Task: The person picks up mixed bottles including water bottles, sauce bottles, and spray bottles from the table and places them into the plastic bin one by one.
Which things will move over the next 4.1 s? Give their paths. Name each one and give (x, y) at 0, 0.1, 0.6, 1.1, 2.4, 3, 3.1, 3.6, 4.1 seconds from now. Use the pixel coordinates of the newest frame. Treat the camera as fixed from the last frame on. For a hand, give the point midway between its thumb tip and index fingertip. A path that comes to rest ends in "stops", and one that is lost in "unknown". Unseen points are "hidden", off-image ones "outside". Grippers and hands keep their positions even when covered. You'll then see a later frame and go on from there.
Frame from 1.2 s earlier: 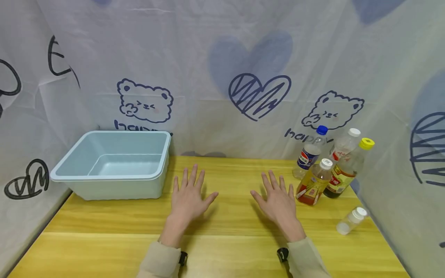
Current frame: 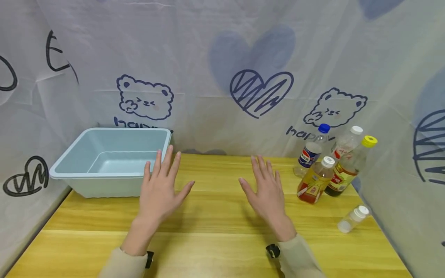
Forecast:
light blue plastic bin: (115, 162) (115, 162) (115, 162) (115, 162) (115, 162) (115, 161) (115, 161) (119, 164) (131, 166)
left hand: (187, 166) (180, 164) (152, 162) (126, 165) (81, 163) (78, 162) (78, 162) (82, 164) (94, 168)
right hand: (244, 166) (240, 165) (221, 158) (196, 161) (160, 161) (156, 162) (156, 162) (160, 164) (171, 168)

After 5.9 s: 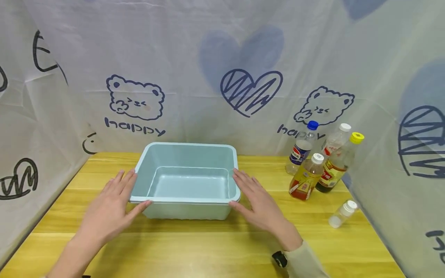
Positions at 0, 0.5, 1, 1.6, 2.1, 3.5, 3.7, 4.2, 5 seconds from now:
light blue plastic bin: (186, 180) (207, 186) (221, 189) stops
left hand: (146, 184) (165, 191) (177, 196) (180, 191) (182, 189) stops

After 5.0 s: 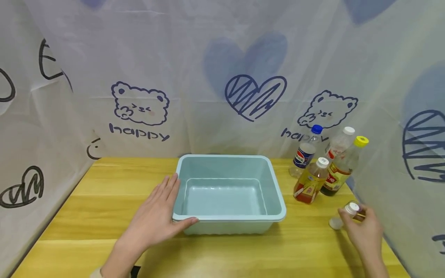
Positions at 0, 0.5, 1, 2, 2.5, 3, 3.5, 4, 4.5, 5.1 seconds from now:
small clear bottle with white cap: (344, 216) (338, 212) (325, 206) (312, 182) (300, 166) (279, 156) (253, 152) (237, 148) (222, 151) (208, 166)
right hand: (341, 205) (335, 201) (322, 194) (311, 172) (297, 157) (275, 147) (248, 145) (231, 142) (217, 144) (204, 160)

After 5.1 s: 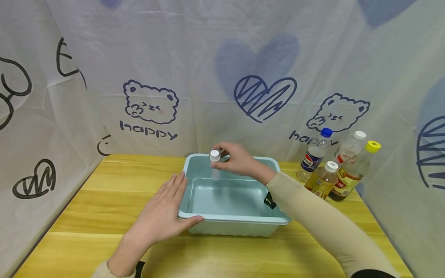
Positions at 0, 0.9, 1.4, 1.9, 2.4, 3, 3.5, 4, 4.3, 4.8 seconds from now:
small clear bottle with white cap: (216, 165) (202, 181) stops
right hand: (211, 159) (199, 173) (199, 174) (198, 172) (196, 168) (199, 160) (210, 152) (228, 143) (243, 139) (268, 144)

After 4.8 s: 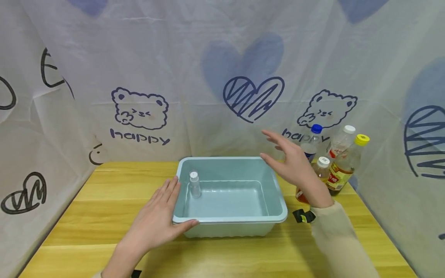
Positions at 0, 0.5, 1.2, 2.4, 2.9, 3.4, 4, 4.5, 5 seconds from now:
yellow and red labeled bottle with white cap: (313, 181) (313, 181) (313, 181) (313, 181) (313, 181) (312, 181) (313, 173) (314, 167) (310, 161)
right hand: (259, 143) (284, 148) (313, 154) (313, 165) (314, 165) (314, 164) (315, 158) (317, 154) (315, 151)

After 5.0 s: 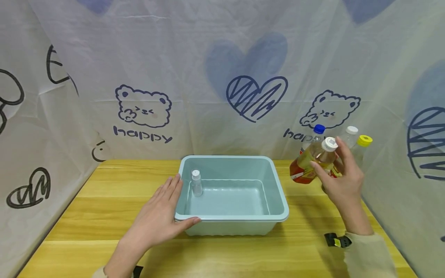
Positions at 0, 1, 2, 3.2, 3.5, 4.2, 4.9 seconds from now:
yellow and red labeled bottle with white cap: (313, 161) (299, 156) (264, 148) (223, 154) (221, 161) (216, 176) (217, 182)
right hand: (317, 151) (302, 145) (266, 137) (221, 139) (216, 147) (212, 162) (212, 170)

